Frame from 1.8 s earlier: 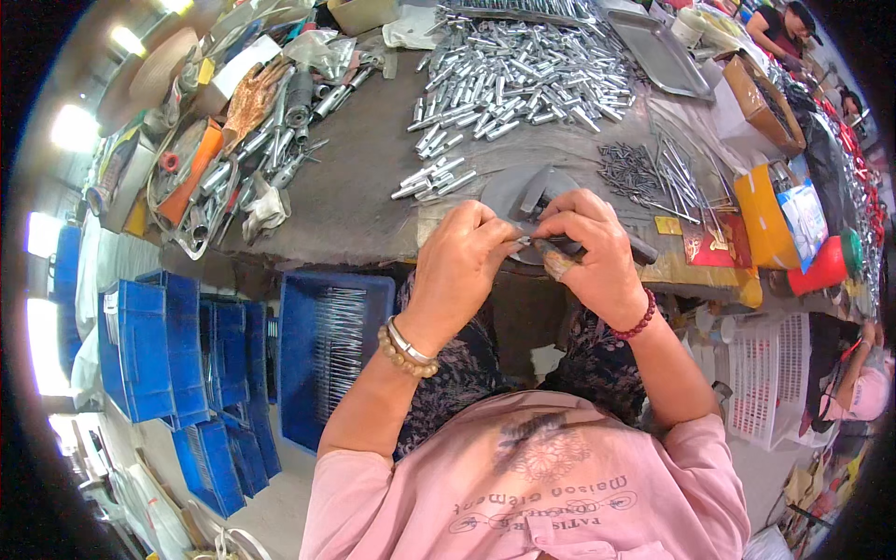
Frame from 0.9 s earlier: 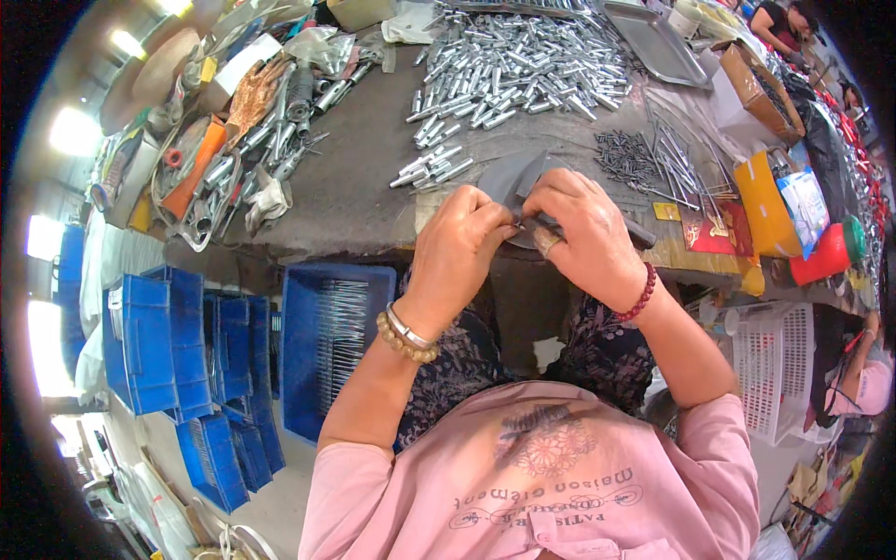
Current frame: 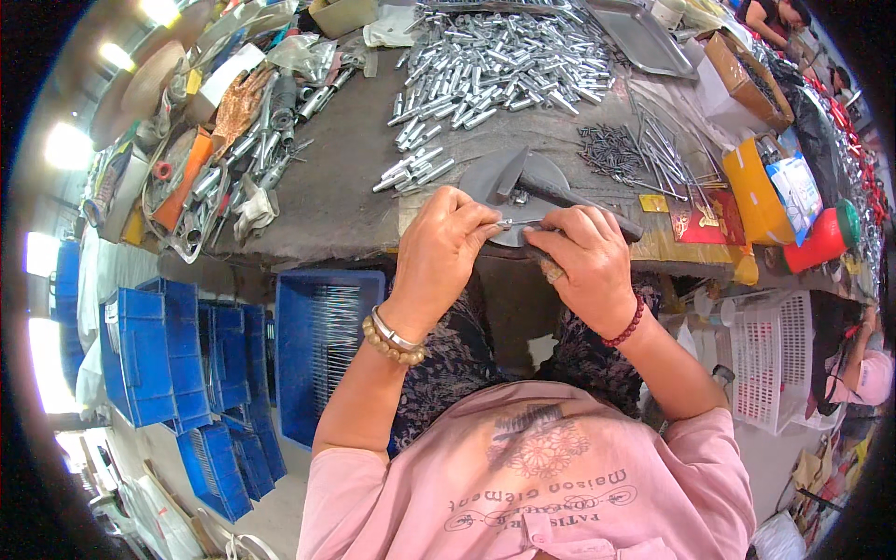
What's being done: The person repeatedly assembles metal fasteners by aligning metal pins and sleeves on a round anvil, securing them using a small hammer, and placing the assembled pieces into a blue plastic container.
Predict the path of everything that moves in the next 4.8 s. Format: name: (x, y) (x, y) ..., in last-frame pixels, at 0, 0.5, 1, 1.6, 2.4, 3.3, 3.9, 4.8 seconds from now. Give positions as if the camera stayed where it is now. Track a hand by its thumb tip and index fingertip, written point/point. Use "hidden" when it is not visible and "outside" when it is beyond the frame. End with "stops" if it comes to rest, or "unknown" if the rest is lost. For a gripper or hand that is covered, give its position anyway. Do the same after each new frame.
small dark hammer: (556, 196) (556, 196) (556, 196) (556, 196) (559, 192) (549, 223) (575, 206) (560, 191)
right hand: (540, 252)/(535, 239) (530, 225)/(519, 211) (529, 227)/(519, 214) (517, 229)/(516, 221) (590, 216)/(570, 183) (588, 259)/(553, 210) (601, 255)/(582, 200) (592, 224)/(570, 181)

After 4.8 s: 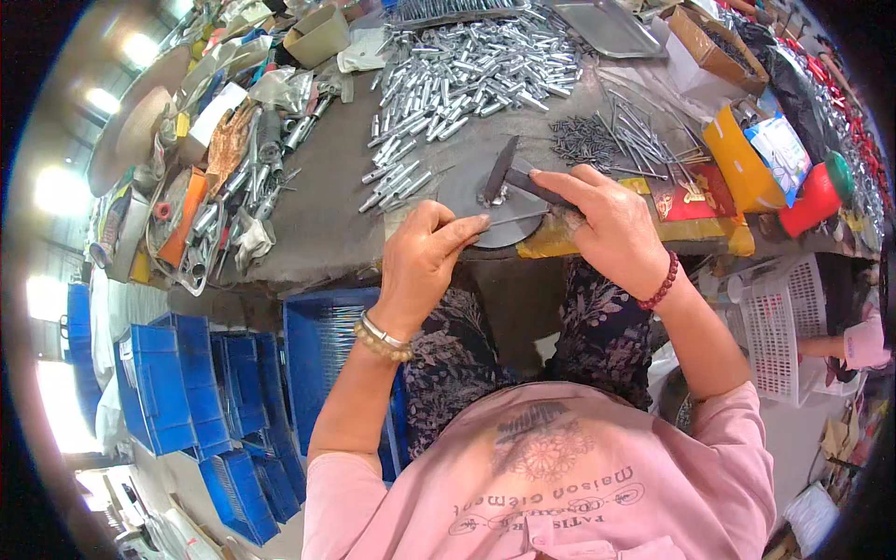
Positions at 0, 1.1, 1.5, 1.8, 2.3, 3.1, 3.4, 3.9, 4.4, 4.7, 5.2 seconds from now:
silver metal sleeve: (482, 225) (474, 233) (472, 242) (417, 260) hidden hidden hidden hidden hidden hidden hidden
thin metal rod: (518, 218) (505, 258) (493, 284) (448, 313) hidden hidden hidden hidden hidden hidden hidden
silver metal sleeve: hidden hidden hidden hidden hidden hidden hidden (461, 203) (478, 224) (480, 225) (474, 230)
thin metal rod: hidden hidden hidden hidden hidden hidden hidden hidden (572, 188) (523, 218) (501, 223)
left hand: (471, 238)/(476, 223) (464, 248)/(465, 229) (465, 259)/(440, 228) (420, 283)/(394, 259) (355, 353)/(341, 357) (286, 289)/(290, 286) (414, 191)/(405, 177) (453, 212)/(449, 204) (469, 232)/(464, 223) (470, 234)/(466, 223) (464, 237)/(464, 224)
right hand: (573, 215)/(544, 176) (536, 279)/(528, 258) (510, 319)/(494, 299) (523, 282)/(501, 241) (529, 230)/(526, 184) (513, 250)/(501, 202) (532, 277)/(512, 234) (648, 184)/(640, 164) (579, 206)/(572, 177) (556, 235)/(540, 216) (546, 227)/(529, 220)

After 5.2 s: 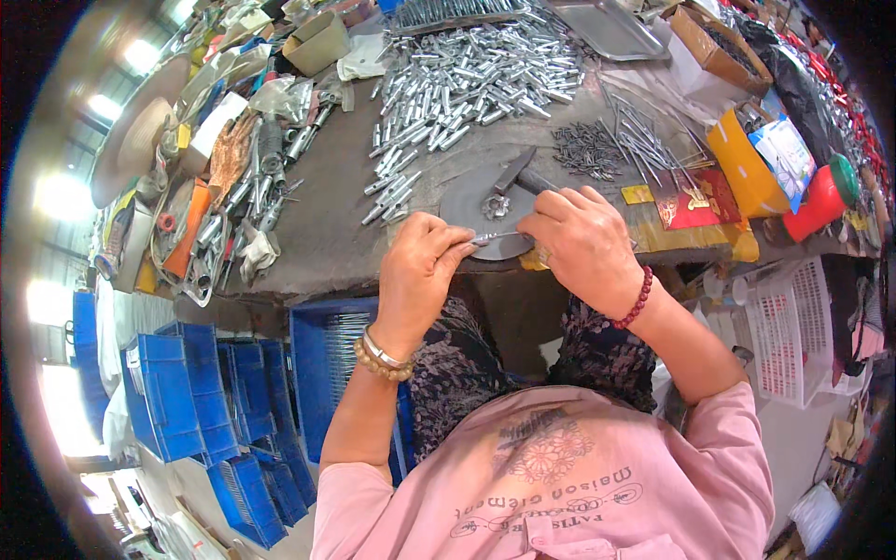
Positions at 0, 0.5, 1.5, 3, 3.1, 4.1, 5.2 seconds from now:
small dark hammer: (543, 188) (543, 188) (543, 188) (551, 191) (556, 192) (536, 221) (533, 195)
thin metal rod: (504, 234) (499, 240) (528, 236) (531, 236) (530, 236) (524, 233) (508, 229)
left hand: (467, 248)/(467, 235) (468, 251)/(469, 239) (470, 249)/(470, 238) (477, 248)/(475, 238) (477, 248)/(474, 238) (475, 245)/(475, 236) (476, 246)/(489, 225)
right hand: (549, 238)/(531, 231) (533, 245)/(520, 238) (558, 208)/(551, 186) (578, 217)/(560, 169) (582, 219)/(563, 171) (581, 249)/(537, 206) (537, 229)/(533, 220)

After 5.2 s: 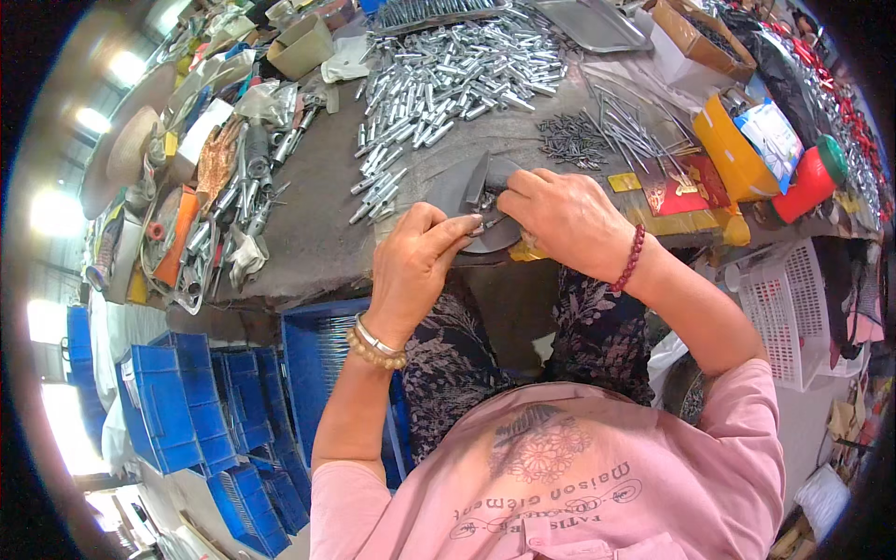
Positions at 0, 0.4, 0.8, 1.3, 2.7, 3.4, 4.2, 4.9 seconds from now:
small dark hammer: (515, 179) (515, 179) (515, 179) (515, 179) (515, 179) (515, 179) (527, 204) (518, 191)
thin metal rod: (494, 223) (495, 222) (493, 227) hidden hidden hidden (509, 221) (520, 228)
left hand: (463, 241)/(475, 219) (463, 241)/(474, 218) (459, 242)/(470, 217) (460, 243)/(469, 220) (454, 233)/(449, 232) (449, 239)/(450, 228) (459, 238)/(456, 230) (478, 230)/(470, 226)
right hand: (523, 221)/(519, 212) (530, 235)/(521, 215) (526, 235)/(513, 221) (514, 230)/(505, 219) (491, 239)/(481, 223) (511, 228)/(496, 223) (578, 230)/(531, 194) (558, 236)/(549, 218)

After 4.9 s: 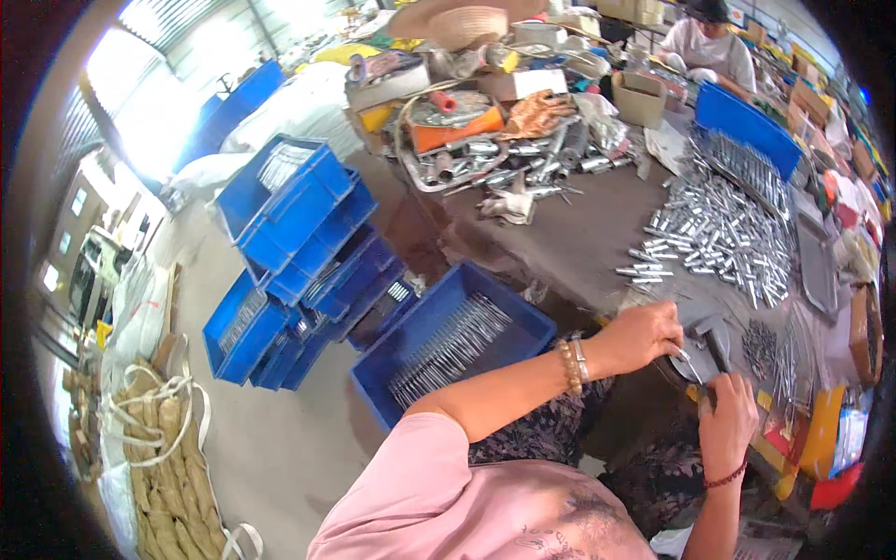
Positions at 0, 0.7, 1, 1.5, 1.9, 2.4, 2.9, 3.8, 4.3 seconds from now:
thin metal rod: (696, 375) (666, 387) (655, 398) (490, 369) hidden hidden hidden hidden hidden
left hand: (676, 353)/(672, 346) (653, 362)/(659, 330) (658, 377)/(656, 338) (489, 347)/(474, 332) (453, 335)/(439, 330) (454, 279)/(449, 283) (634, 279)/(630, 270) (667, 347)/(669, 337) (661, 346)/(667, 338)
right hand: (708, 401)/(714, 384) (660, 420)/(658, 399) (645, 428)/(646, 408) (707, 380)/(721, 351) (697, 380)/(721, 350) (682, 388)/(705, 353) (680, 416)/(706, 381) (745, 397)/(752, 374) (701, 392)/(703, 382)

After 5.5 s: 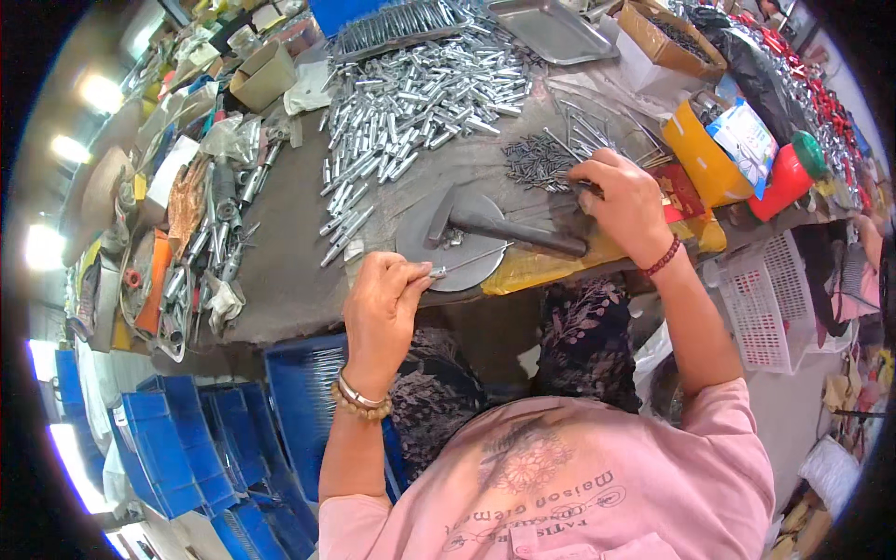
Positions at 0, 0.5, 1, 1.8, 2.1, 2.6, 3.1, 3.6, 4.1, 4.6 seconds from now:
small dark hammer: (501, 230) (501, 230) (501, 230) (501, 230) (501, 230) (501, 230) (501, 230) (491, 219) (486, 262) (494, 226)
silver metal sleeve: (435, 273) (435, 274) (435, 274) (462, 264) (459, 258) (451, 251) (449, 262) (440, 262) (437, 268) (443, 269)
left hand: (427, 281)/(424, 269) (425, 281)/(422, 269) (428, 282)/(423, 270) (450, 271)/(443, 267) (446, 267)/(440, 263) (446, 268)/(435, 264) (442, 274)/(434, 270) (431, 272)/(427, 262) stops
right hand: (587, 192)/(574, 176) (591, 194)/(574, 182) (587, 204)/(578, 188) (506, 247)/(491, 230) (489, 257)/(472, 243) (478, 260)/(448, 241) (475, 270)/(436, 251) (519, 236)/(495, 197) (535, 279)/(482, 249) (511, 281)/(495, 268)

